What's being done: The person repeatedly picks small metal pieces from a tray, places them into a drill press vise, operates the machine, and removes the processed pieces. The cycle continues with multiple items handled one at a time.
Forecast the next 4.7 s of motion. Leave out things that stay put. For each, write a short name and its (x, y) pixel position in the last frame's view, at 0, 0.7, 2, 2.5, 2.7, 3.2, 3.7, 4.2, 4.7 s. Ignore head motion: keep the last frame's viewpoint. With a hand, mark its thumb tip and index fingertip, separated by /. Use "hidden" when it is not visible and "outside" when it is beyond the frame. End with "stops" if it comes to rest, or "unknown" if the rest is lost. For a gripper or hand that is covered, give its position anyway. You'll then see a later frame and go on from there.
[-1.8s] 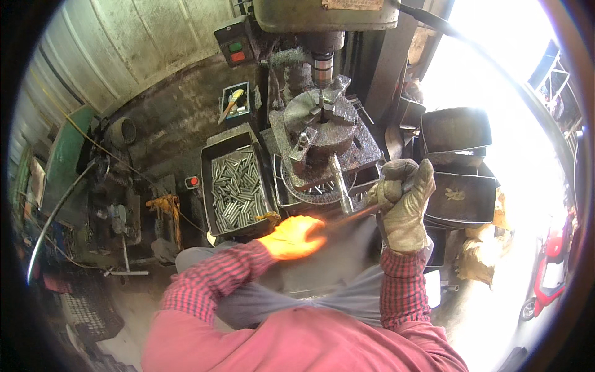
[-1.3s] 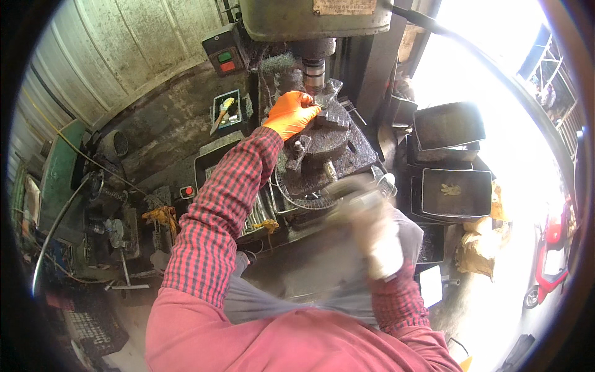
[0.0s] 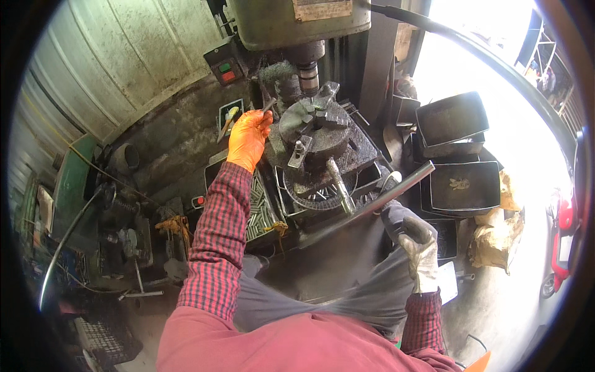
small wooden-handled brush: (227, 122) (227, 122) (227, 122) (227, 122) (227, 122) (227, 122) (225, 128) (223, 143) (263, 112)
small steel pin: (270, 105) (302, 102) (313, 108) (315, 117) stops
left hand: (261, 113)/(260, 112) (303, 102)/(305, 98) (315, 112)/(313, 112) (300, 113)/(296, 98) (247, 157)/(244, 143) (229, 138)/(214, 129) (221, 129)/(218, 127) (213, 148)/(213, 143) (245, 124)/(245, 116)
right hand: (398, 240)/(406, 219) (393, 251)/(401, 229) (325, 215)/(314, 215) (371, 184)/(394, 170) (388, 175)/(405, 178) (402, 174)/(412, 181) (400, 173)/(410, 184) stops

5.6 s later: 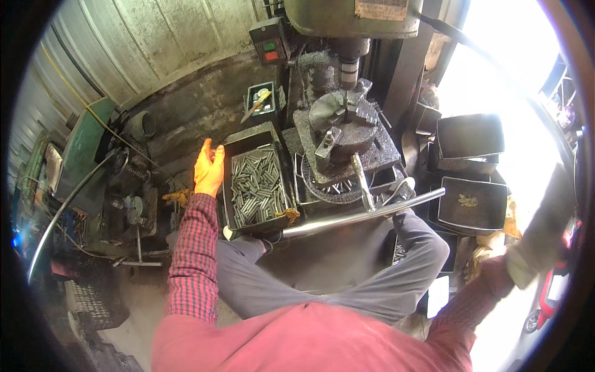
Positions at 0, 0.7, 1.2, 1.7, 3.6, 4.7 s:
long steel drill press feed lever: (525, 93) hidden hidden (499, 115) (490, 130) (505, 126)
left hand: (220, 147)/(209, 142) (243, 167)/(233, 157) (241, 171)/(231, 159) (242, 173)/(231, 162) (242, 175)/(231, 166) (240, 170)/(231, 161)

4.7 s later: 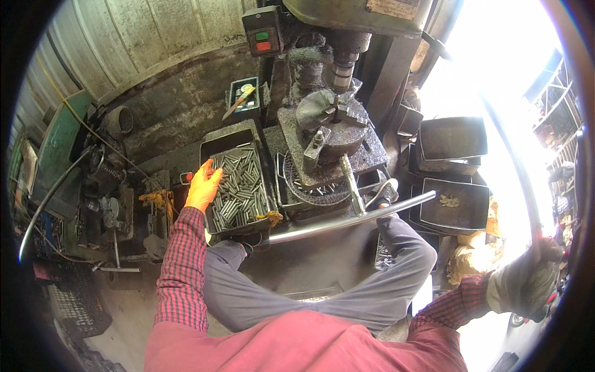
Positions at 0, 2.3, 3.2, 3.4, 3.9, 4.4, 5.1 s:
long steel drill press feed lever: (502, 132) (531, 115) (532, 106) stops
left hand: (220, 171)/(211, 160) (222, 170)/(212, 159) (302, 241)/(304, 236) (307, 242)/(310, 233) (257, 213)/(249, 215) (259, 208)/(252, 205) (242, 132)/(248, 129)

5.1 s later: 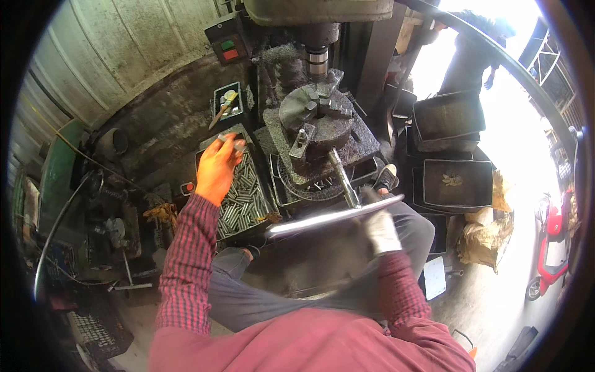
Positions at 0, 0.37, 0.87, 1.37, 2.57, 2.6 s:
small steel pin: (226, 139) (300, 86) (313, 94) stops
left hand: (228, 140)/(235, 136) (305, 92)/(308, 89) (316, 99)/(313, 99) stops
right hand: (356, 209)/(360, 189) (372, 208)/(387, 146) (297, 252)/(290, 225) (374, 192)/(378, 177) (335, 217)/(340, 217) (321, 223)/(321, 222)

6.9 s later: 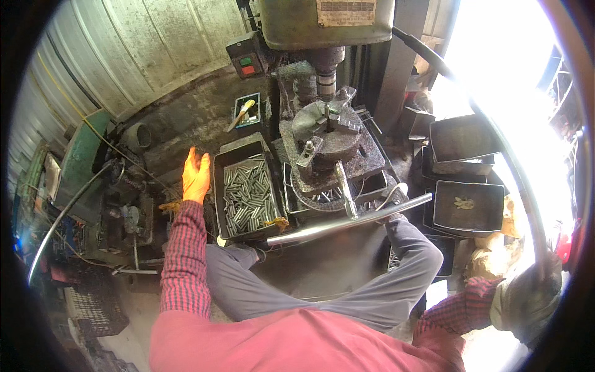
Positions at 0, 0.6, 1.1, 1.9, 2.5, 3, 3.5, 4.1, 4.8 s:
long steel drill press feed lever: hidden (490, 134) (483, 135) (477, 138) (486, 138) (489, 135) (498, 133) (504, 131) (516, 126)
left hand: (207, 155)/(192, 148) (217, 194)/(211, 192) (217, 193)/(212, 191) (218, 194)/(212, 191) (219, 191)/(214, 190) stops

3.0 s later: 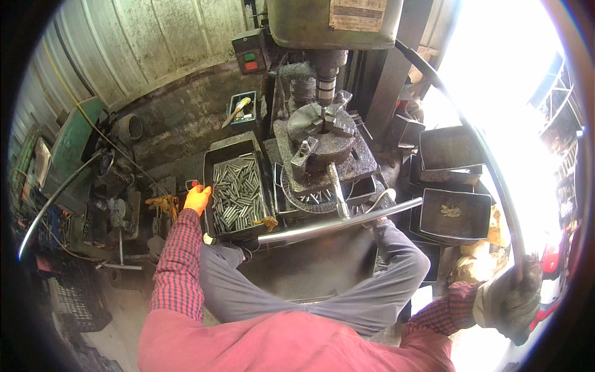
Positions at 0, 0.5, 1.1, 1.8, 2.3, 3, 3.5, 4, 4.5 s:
steel T-handle chuck key: (345, 221) (345, 221) (345, 221) (345, 221) (345, 221) (339, 218) (335, 212) (339, 223) (344, 221)
long steel drill press feed lever: (482, 142) (489, 141) (495, 139) (507, 135) (516, 134) (548, 164) stops
left hand: (209, 187)/(202, 186) (209, 187)/(202, 185) (209, 187)/(203, 185) (209, 185)/(202, 184) (209, 183)/(204, 182) (287, 240)/(292, 224) (284, 235)/(291, 229) (294, 239)/(300, 236) (314, 234)/(314, 218)
right hand: (537, 253)/(529, 278) (544, 262)/(534, 284) (553, 246)/(549, 266) unknown

